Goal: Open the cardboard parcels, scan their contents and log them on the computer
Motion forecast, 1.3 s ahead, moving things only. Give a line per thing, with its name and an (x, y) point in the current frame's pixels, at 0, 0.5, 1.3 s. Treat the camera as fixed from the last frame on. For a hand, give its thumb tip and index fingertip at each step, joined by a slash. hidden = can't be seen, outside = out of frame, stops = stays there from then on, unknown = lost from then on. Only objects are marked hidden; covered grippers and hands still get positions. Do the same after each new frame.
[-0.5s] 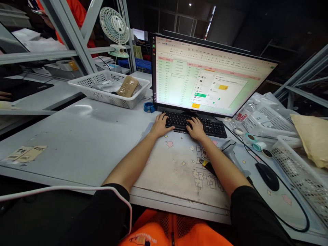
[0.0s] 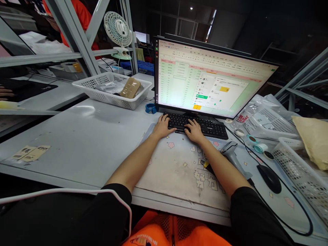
right hand: (186, 129)/(184, 126) (194, 126)/(193, 123) (202, 126)/(203, 119)

